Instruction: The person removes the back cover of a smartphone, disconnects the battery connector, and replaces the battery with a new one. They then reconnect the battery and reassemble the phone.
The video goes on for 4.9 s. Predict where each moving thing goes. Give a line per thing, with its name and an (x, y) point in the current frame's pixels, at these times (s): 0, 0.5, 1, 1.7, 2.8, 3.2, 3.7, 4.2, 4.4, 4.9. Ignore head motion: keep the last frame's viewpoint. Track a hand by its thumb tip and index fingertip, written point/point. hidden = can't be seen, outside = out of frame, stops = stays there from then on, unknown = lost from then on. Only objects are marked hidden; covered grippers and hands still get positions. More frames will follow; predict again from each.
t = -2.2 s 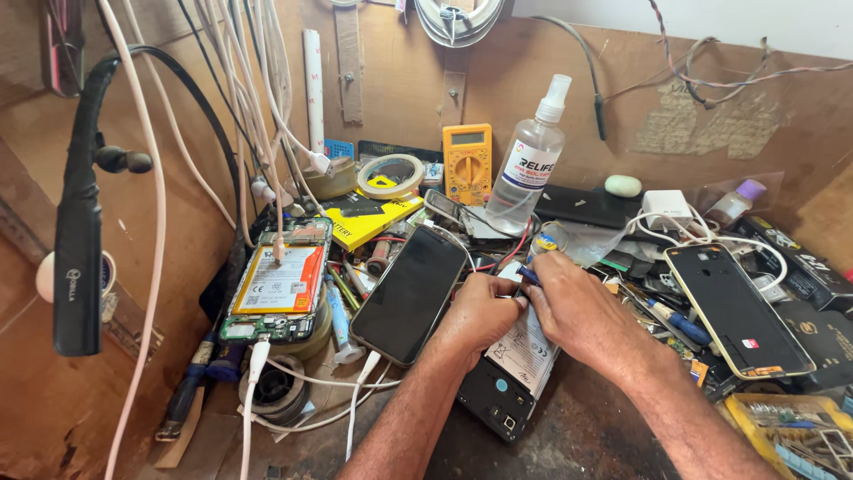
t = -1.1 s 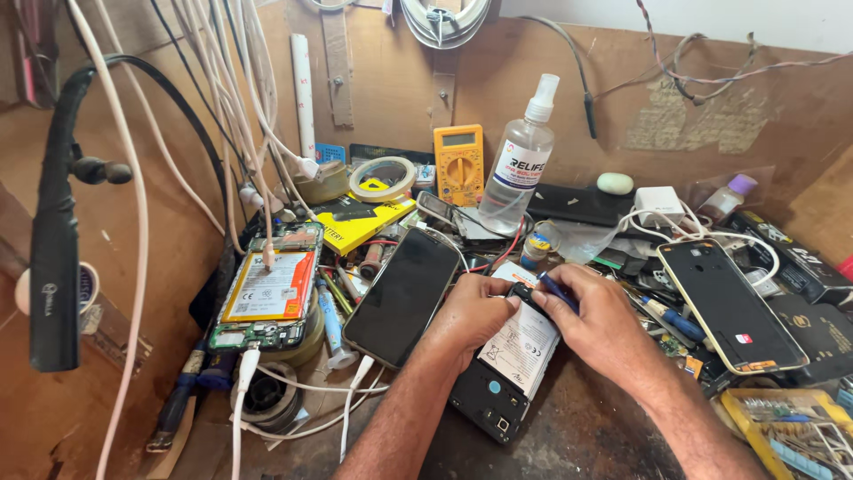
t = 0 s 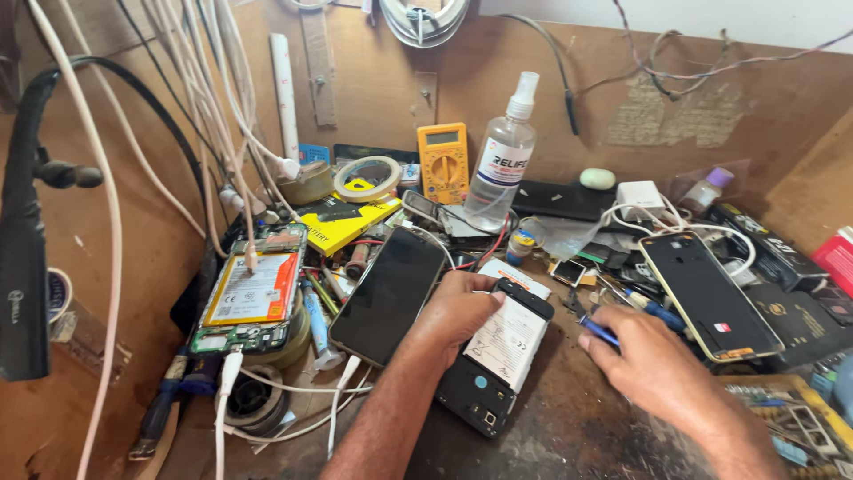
small blue screwdriver: (597, 329) (615, 311) (631, 244) (579, 268) (554, 325) (569, 309) (587, 286) (579, 300) (577, 304) (574, 311)
small black phone speaker cover: (525, 297) (522, 296) (521, 294) (521, 290) (517, 287) (526, 274) stops
left hand: (505, 296)/(512, 293) (498, 296)/(504, 290) (501, 295)/(510, 284) (499, 292)/(510, 283) (499, 292)/(508, 280) (500, 294)/(512, 283) (497, 291)/(510, 278) (492, 299)/(508, 285) (491, 302)/(507, 288) (488, 306)/(506, 304)
right hand: (579, 336)/(597, 333) (594, 310)/(606, 311) (653, 239)/(644, 240) (591, 270)/(561, 271) (537, 323)/(535, 302) (561, 305)/(560, 284) (589, 297)/(585, 290) (570, 308)/(576, 297) (569, 315)/(575, 304) (564, 321)/(566, 312)

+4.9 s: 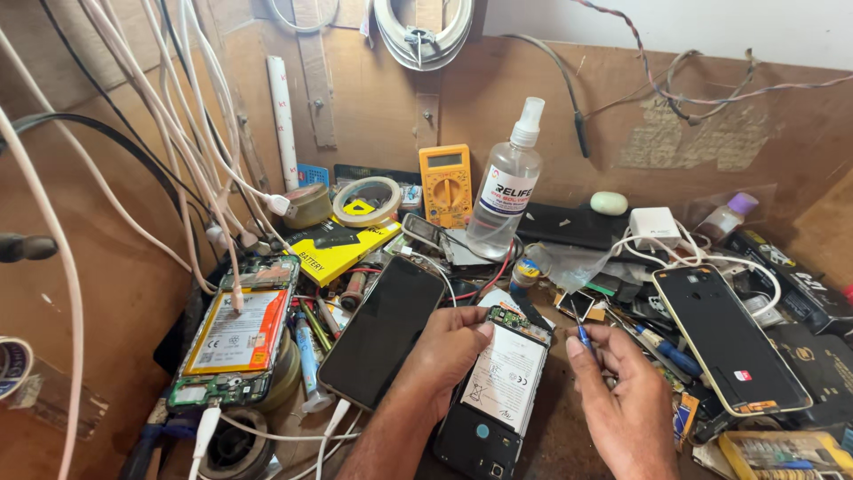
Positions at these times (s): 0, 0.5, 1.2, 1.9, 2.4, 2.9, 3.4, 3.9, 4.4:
opened smartphone with white battery: (497, 392) (496, 393) (499, 386) (503, 380) (501, 326) (469, 337) (497, 335) (520, 350) (534, 280)
small blue screwdriver: (584, 336) (581, 343) (582, 353) (587, 349) (599, 324) (618, 322) (610, 310) (607, 319) (623, 315)
left hand: (494, 327)/(513, 324) (494, 323)/(511, 322) (503, 322)/(520, 312) (516, 317)/(524, 309) (518, 360)/(483, 278) (480, 366)/(456, 297) (506, 373)/(499, 269) (517, 399)/(542, 285) (481, 299)/(461, 285)
right hand: (574, 347)/(576, 336) (569, 345)/(571, 344) (549, 359)/(550, 377) (557, 354)/(567, 371) (573, 319)/(564, 333) (585, 316)/(578, 327) (599, 305)/(570, 321) (593, 315)/(579, 339) (619, 295)/(604, 300)

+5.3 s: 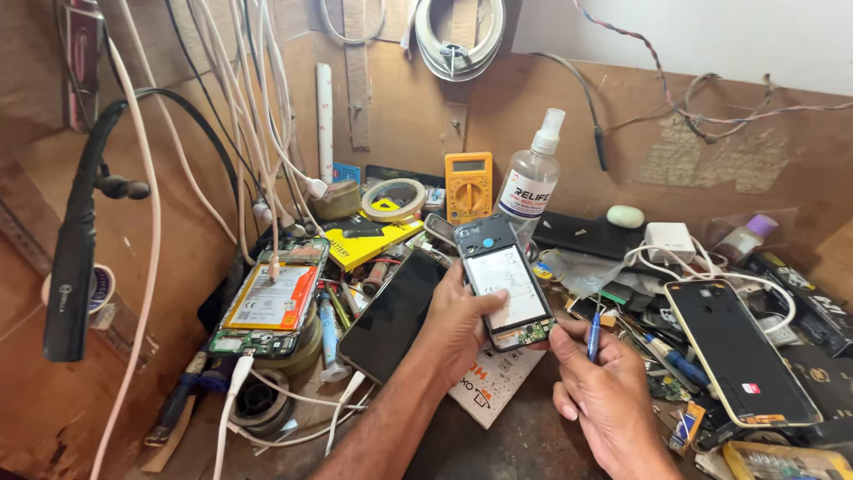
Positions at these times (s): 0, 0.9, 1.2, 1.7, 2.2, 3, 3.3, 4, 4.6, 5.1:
right hand: (562, 333)/(550, 326) (564, 338)/(551, 330) (563, 339)/(549, 325) (566, 339)/(548, 328) (565, 344)/(550, 329) (566, 339)/(553, 343) stops

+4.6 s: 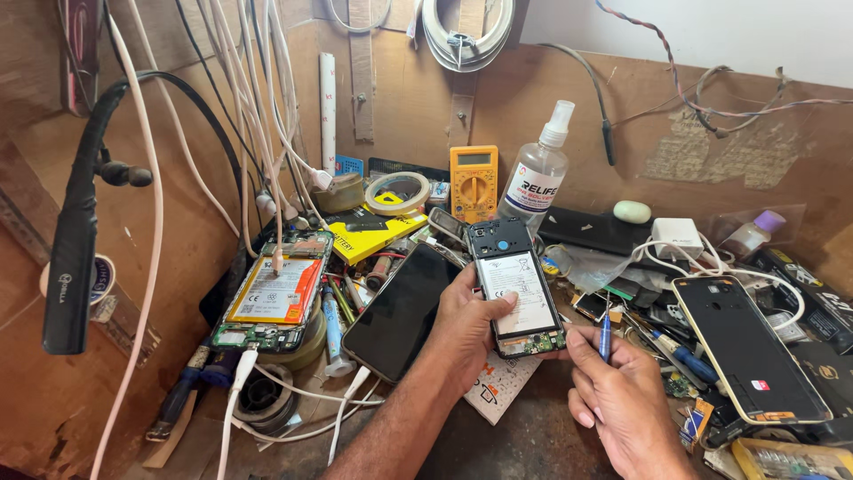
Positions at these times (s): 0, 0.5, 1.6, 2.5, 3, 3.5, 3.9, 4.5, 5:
right hand: (576, 335)/(559, 343) (574, 337)/(557, 338) (577, 336)/(558, 339) (561, 346)/(561, 328) (561, 345)/(560, 332) (561, 343)/(558, 328) (575, 332)/(554, 328) (588, 329)/(567, 326) (581, 335)/(559, 335)

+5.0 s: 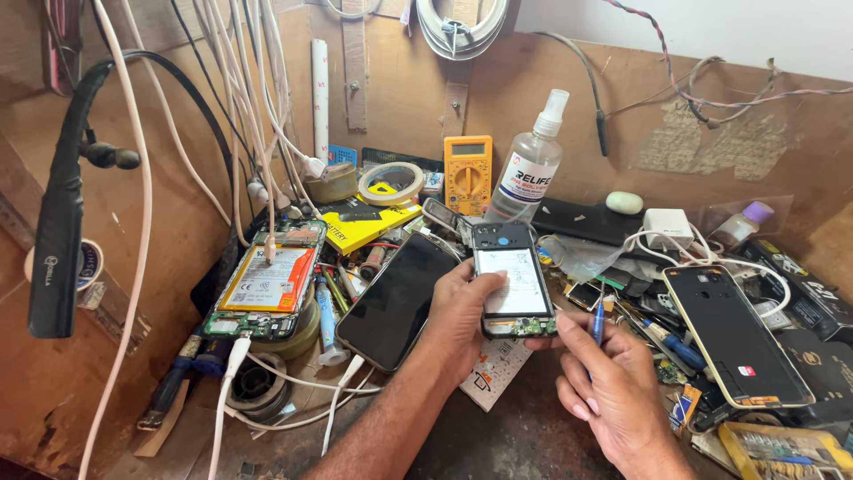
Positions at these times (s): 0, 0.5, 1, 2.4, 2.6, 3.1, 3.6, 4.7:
opened smartphone with white battery: (512, 279) (508, 277) (504, 277) (458, 319) (467, 318) (477, 314) (479, 306) (493, 321)
small blue screwdriver: (598, 321) (598, 320) (603, 318) (625, 315) (624, 315) (574, 325) (495, 395) (605, 354)
left hand: (503, 273)/(508, 261) (492, 260)/(504, 251) (481, 248)/(497, 249) (435, 320)/(418, 288) (468, 329)/(430, 294) (479, 357)/(435, 288) (485, 341)/(433, 294) (510, 364)/(461, 309)
right hand: (572, 324)/(551, 325) (576, 324)/(554, 321) (572, 315)/(555, 307) (608, 300)/(576, 315) (605, 300)/(575, 315) (538, 320)/(539, 340) (524, 394)/(499, 347) (575, 347)/(577, 339)

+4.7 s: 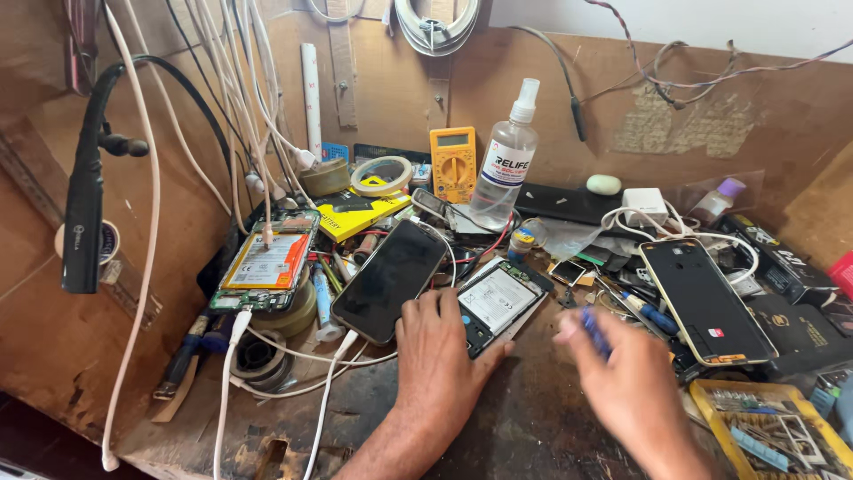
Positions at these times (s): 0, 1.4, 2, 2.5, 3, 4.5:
opened smartphone with white battery: (486, 307) (492, 320) (497, 316) (500, 317) (502, 330) (502, 330)
small blue screwdriver: (594, 333) (585, 287) (576, 285) (580, 286) (595, 286) (619, 301)
small black phone speaker cover: (532, 275) (533, 278) (539, 284) (541, 285) (544, 272) (561, 284)
left hand: (504, 347)/(455, 296) (504, 378)/(445, 274) (522, 316)/(502, 266) (515, 319)/(501, 270) (501, 288)/(502, 253) (517, 260)/(516, 255)
right hand: (565, 328)/(568, 321) (558, 288)/(571, 290) (555, 298)/(574, 293) (556, 299)/(572, 297) (556, 284)/(559, 291) (590, 307)/(591, 318)

